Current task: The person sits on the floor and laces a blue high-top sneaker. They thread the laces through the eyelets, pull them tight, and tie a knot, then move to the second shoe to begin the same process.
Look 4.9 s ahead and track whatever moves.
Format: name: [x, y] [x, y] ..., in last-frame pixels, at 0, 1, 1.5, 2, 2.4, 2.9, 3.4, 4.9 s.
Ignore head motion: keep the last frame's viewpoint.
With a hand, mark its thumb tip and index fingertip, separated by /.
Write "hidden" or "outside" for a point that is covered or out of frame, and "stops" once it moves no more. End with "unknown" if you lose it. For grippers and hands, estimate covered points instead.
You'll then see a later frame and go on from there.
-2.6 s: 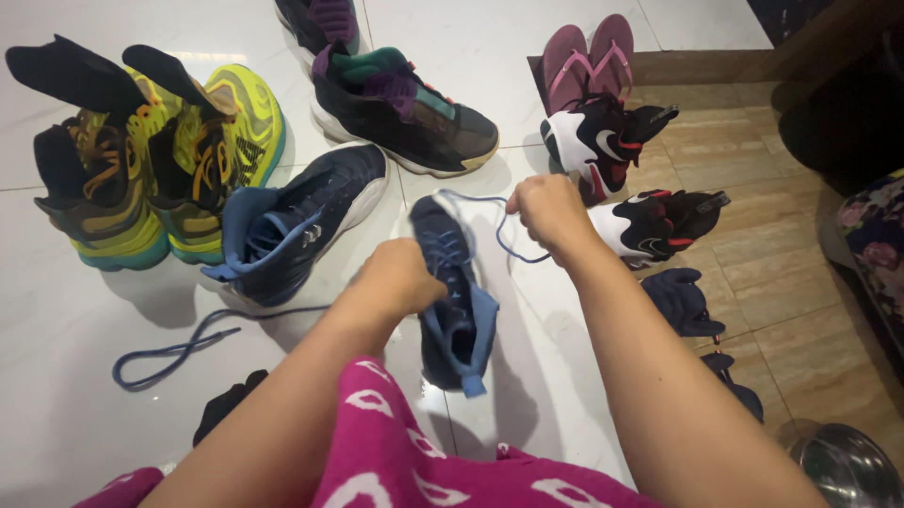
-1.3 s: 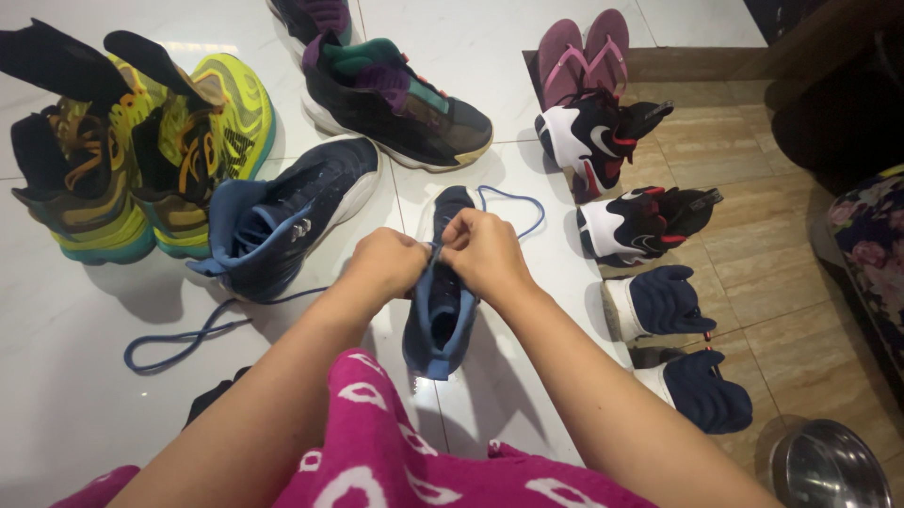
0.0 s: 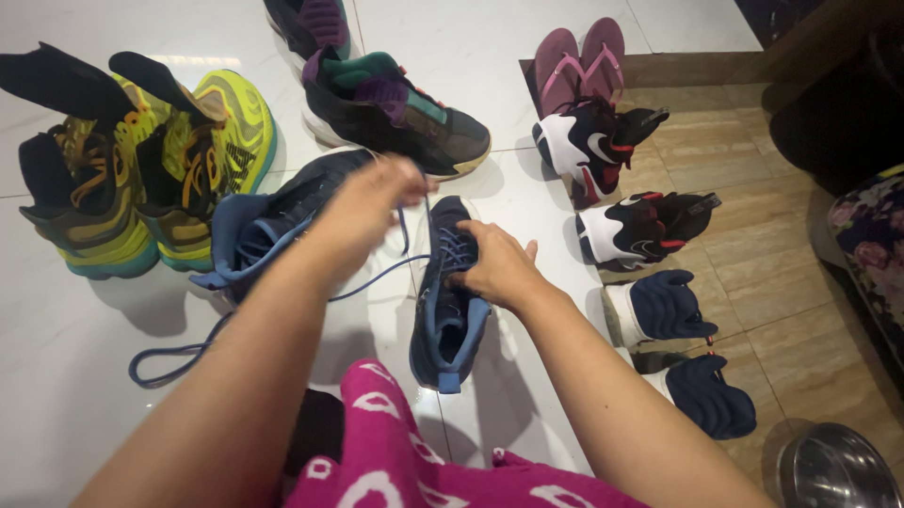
blue shoelace: [435, 251] [397, 273] [415, 277] [460, 246] [461, 248] [442, 239] [445, 240] [419, 239]
left hand: [412, 171]/[424, 186] [340, 311]/[324, 333] [390, 207]/[407, 229] [248, 110]/[271, 105] [55, 67]/[84, 47] [304, 66]/[331, 69] [450, 270]/[446, 262] [449, 276]/[444, 273]
right hand: [447, 287]/[460, 229] [415, 254]/[419, 241] [408, 239]/[418, 246] [511, 235]/[506, 244] [513, 246]/[508, 247] [473, 212]/[468, 210] [477, 278]/[475, 272] [465, 263]/[463, 273]

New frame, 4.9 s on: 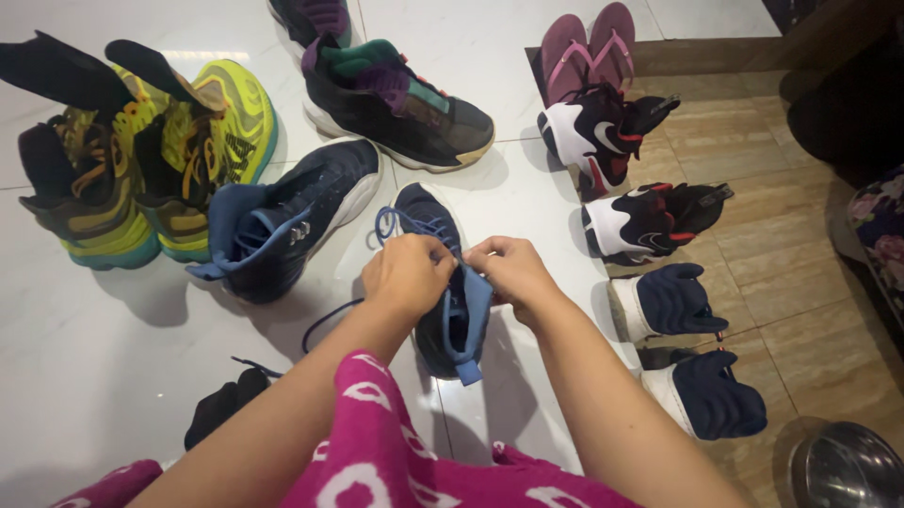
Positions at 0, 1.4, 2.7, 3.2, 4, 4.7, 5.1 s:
blue high-top sneaker: [449, 285] [444, 279] [436, 269] [447, 269] stops
blue shoelace: [421, 227] [449, 247] [426, 235] [432, 245] [439, 235] stops
left hand: [451, 264]/[446, 261] [446, 277]/[389, 229] [394, 270]/[409, 266] [409, 259]/[419, 265] [341, 87]/[350, 97] [336, 85]/[359, 92] [310, 178]/[294, 215]
right hand: [467, 251]/[466, 261] [694, 193]/[685, 197] [439, 251]/[439, 234] [442, 254]/[442, 242] [447, 270]/[451, 219] [461, 268]/[482, 222] [473, 247]/[468, 214]

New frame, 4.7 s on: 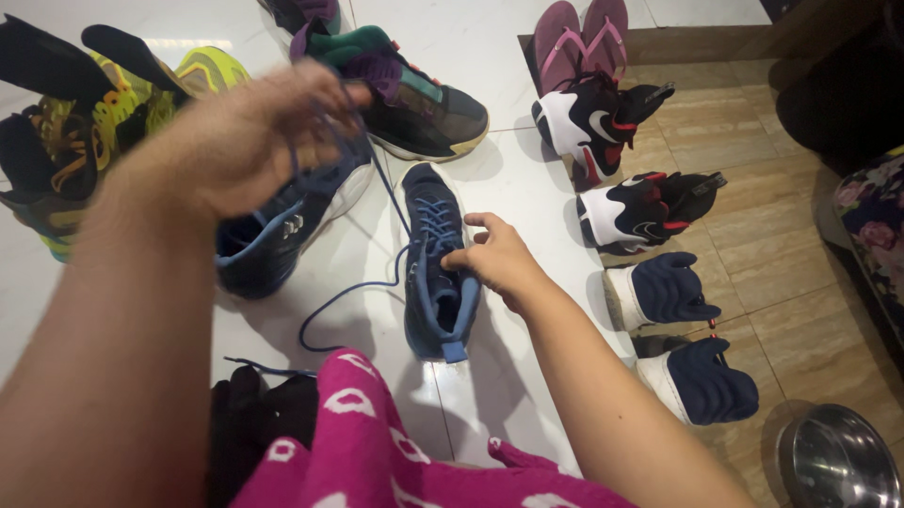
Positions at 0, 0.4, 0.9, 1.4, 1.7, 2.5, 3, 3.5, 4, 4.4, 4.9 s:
blue shoelace: [429, 230] [430, 233] [393, 269] [393, 208] [437, 221] [438, 217] [434, 213] [430, 214] [423, 216] [415, 214] [455, 249]
left hand: [311, 78]/[335, 86] [288, 175]/[273, 213] [354, 237]/[319, 270] [352, 157]/[366, 140] [230, 87]/[241, 65] outside [448, 256]/[442, 248] [447, 256]/[439, 250] [446, 265]/[439, 260] [447, 266]/[444, 259] [443, 261]/[437, 246]
right hand: [446, 264]/[467, 218] [458, 244]/[454, 210] [406, 229]/[412, 228] [410, 193]/[412, 212] [479, 195]/[475, 213] [461, 191]/[467, 195] [467, 264]/[463, 268] [473, 273]/[458, 267] [468, 272]/[453, 267] [470, 256]/[466, 262] [649, 171]/[644, 173]

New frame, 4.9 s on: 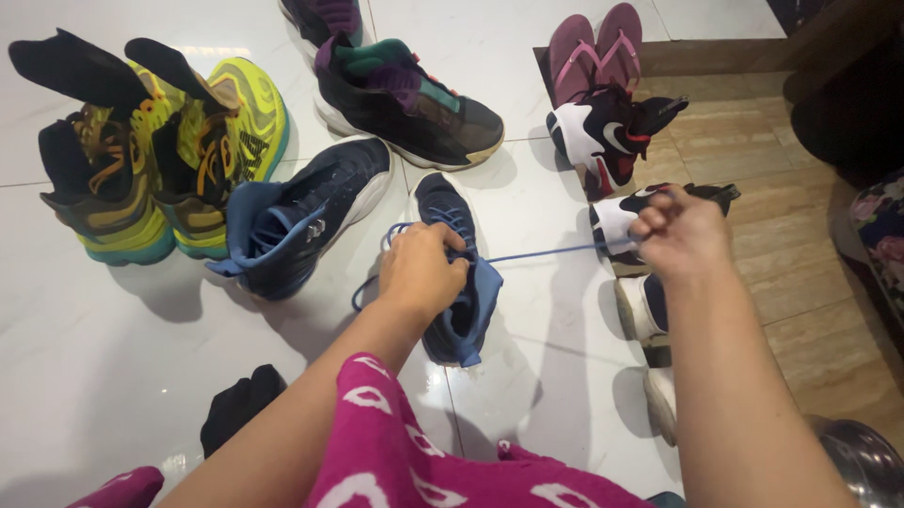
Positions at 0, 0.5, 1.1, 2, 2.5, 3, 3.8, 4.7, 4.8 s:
blue shoelace: [473, 254] [458, 239] [462, 238] [451, 228] [461, 226] [466, 228] [470, 235] [460, 243] [460, 242]
left hand: [463, 265]/[457, 249] [449, 271]/[437, 212] [442, 243]/[428, 261] [457, 258]/[419, 262] [431, 256]/[422, 241] [435, 276]/[421, 259] [439, 289]/[428, 274] stops
right hand: [671, 180]/[665, 181] [509, 256]/[504, 263] [645, 167]/[638, 173] [481, 236]/[499, 233] [485, 261]/[492, 259] [502, 244]/[496, 250] [504, 206]/[503, 194] [476, 237]/[469, 216] [483, 232]/[474, 213]

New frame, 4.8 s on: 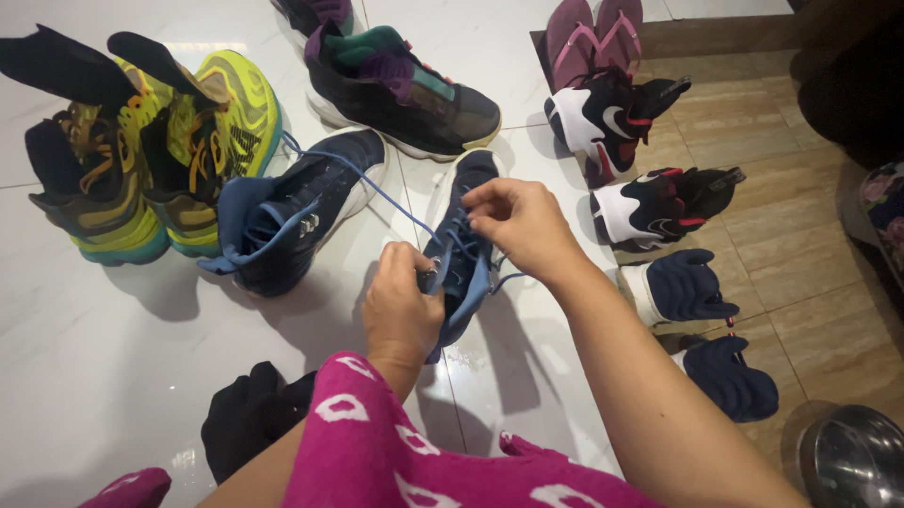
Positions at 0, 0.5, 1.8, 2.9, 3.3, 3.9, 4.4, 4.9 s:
blue high-top sneaker: [458, 254] [457, 250] [454, 261] [450, 275] [450, 276] [459, 258] [481, 261] [453, 202]
blue shoelace: [456, 234] [462, 223] [428, 229] [431, 238] [428, 239] [435, 240] [447, 241] [494, 224]
left hand: [436, 285]/[424, 269] [430, 280]/[418, 266] [424, 269]/[416, 261] [424, 295]/[426, 282] [418, 285]/[418, 272] [434, 255]/[448, 263] [432, 241]/[448, 245] [447, 218]/[460, 233]
right hand: [479, 224]/[469, 205] [512, 224]/[505, 210] [445, 237]/[429, 231] [455, 256]/[438, 248] [440, 252]/[432, 243] [452, 243]/[446, 235] [468, 248]/[463, 240] [526, 223]/[534, 196]

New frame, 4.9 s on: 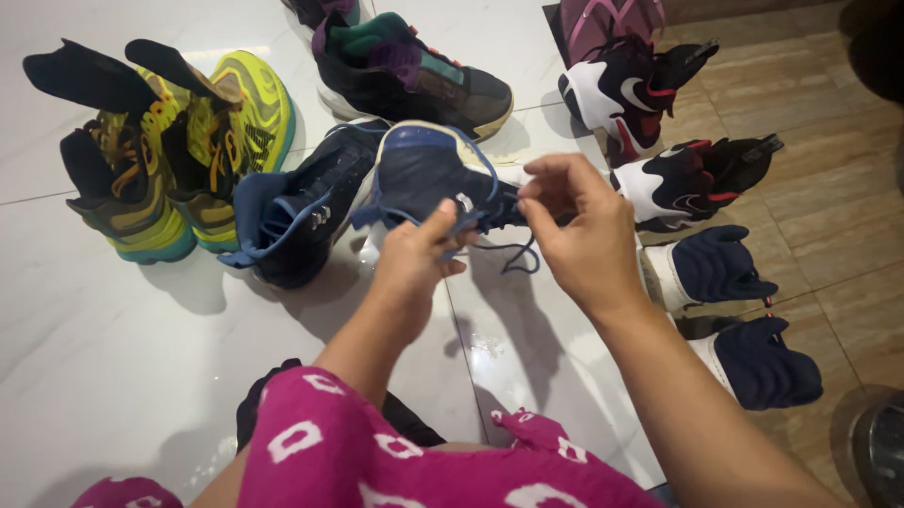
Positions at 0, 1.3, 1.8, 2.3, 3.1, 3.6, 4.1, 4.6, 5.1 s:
blue high-top sneaker: [449, 183] [478, 202] [475, 188] [470, 193] [467, 218] [466, 220] [473, 235] [469, 241] [447, 234]
blue shoelace: [494, 205] [478, 244] [477, 252] [476, 238] [486, 224] [459, 197] [477, 217] [476, 209] [445, 185]
left hand: [448, 202]/[463, 216] [423, 145]/[463, 187] [435, 140]/[473, 183] [450, 154]/[480, 201] [428, 192]/[453, 215] [433, 192]/[458, 217] [437, 204]/[459, 221] [438, 218]/[460, 232] [451, 225]/[436, 234]
right hand: [526, 202]/[533, 173] [480, 176]/[489, 143] [494, 181]/[496, 174] [482, 182]/[480, 168] outside [468, 193]/[469, 191] [467, 78]/[473, 94] [476, 210]/[499, 211] [464, 166]/[464, 169]

